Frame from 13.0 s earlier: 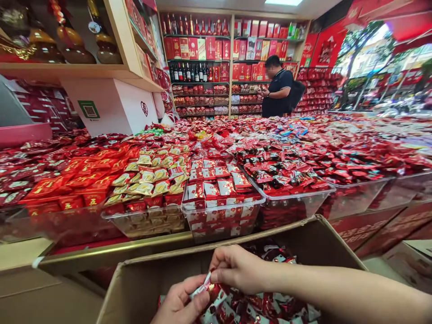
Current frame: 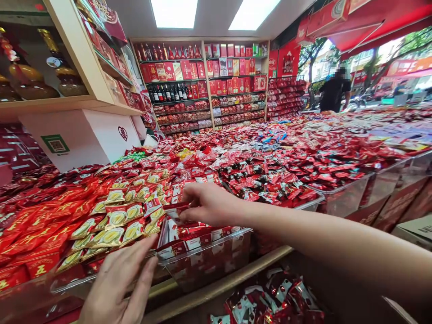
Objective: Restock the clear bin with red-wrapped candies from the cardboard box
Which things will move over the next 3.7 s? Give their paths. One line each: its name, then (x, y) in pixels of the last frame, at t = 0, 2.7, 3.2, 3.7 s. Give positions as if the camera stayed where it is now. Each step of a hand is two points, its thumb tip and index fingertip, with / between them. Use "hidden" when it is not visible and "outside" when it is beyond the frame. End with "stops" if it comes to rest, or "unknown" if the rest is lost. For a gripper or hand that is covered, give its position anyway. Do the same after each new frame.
red and white wrapped candy: (175, 213) (177, 228) (178, 224) (178, 224)
right hand: (183, 219)/(188, 211) (188, 229)/(183, 234) unknown

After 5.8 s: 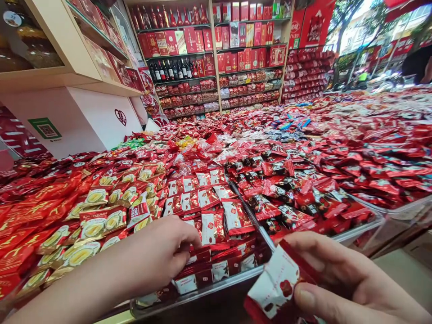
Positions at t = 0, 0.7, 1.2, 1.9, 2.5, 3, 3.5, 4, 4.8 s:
red and white wrapped candy: (280, 286) (209, 231) (199, 246) (186, 244) hidden hidden hidden hidden hidden
red and white wrapped candy: hidden hidden hidden hidden hidden hidden outside outside (246, 236)
left hand: (187, 252)/(200, 259) (180, 262)/(186, 271) (169, 267)/(171, 277) (171, 271)/(176, 277) (182, 262)/(180, 272) outside outside outside (209, 273)/(222, 269)
right hand: (295, 292)/(271, 248) (225, 230)/(212, 224) (209, 245)/(198, 241) (193, 268)/(194, 260) (224, 322)/(215, 319) outside outside outside (274, 241)/(262, 230)

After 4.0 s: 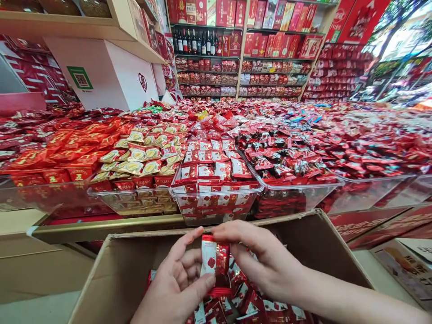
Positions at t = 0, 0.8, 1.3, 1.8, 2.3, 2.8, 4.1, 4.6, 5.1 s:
red and white wrapped candy: (215, 264) (249, 151) (237, 151) (226, 176) hidden hidden hidden hidden hidden
red and white wrapped candy: hidden hidden hidden hidden hidden hidden (222, 261) (212, 256) (246, 193)
left hand: (216, 275)/(202, 232) (221, 176)/(227, 181) (223, 183)/(221, 193) unknown
right hand: (231, 256)/(211, 243) (265, 151)/(258, 151) (248, 148)/(241, 149) (234, 170)/(234, 174) (230, 182)/(227, 182) (263, 212)/(253, 214) (226, 283)/(223, 286) (223, 271)/(224, 278) (266, 191)/(258, 190)

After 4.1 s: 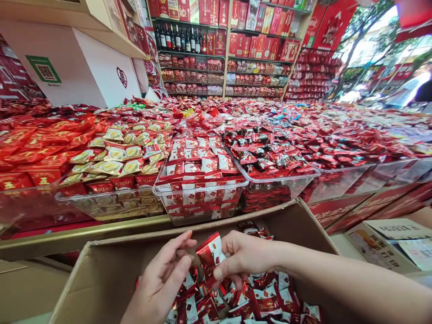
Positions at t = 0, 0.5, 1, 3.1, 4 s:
red and white wrapped candy: (211, 257) (200, 252) (230, 185) hidden hidden
left hand: (188, 258)/(194, 237) (192, 248)/(194, 260) (179, 227)/(190, 215) (191, 272)/(199, 271) (196, 273)/(198, 251)
right hand: (214, 277)/(212, 281) (210, 266)/(212, 273) (249, 182)/(241, 182) (230, 284)/(215, 259) (198, 264)/(209, 265)

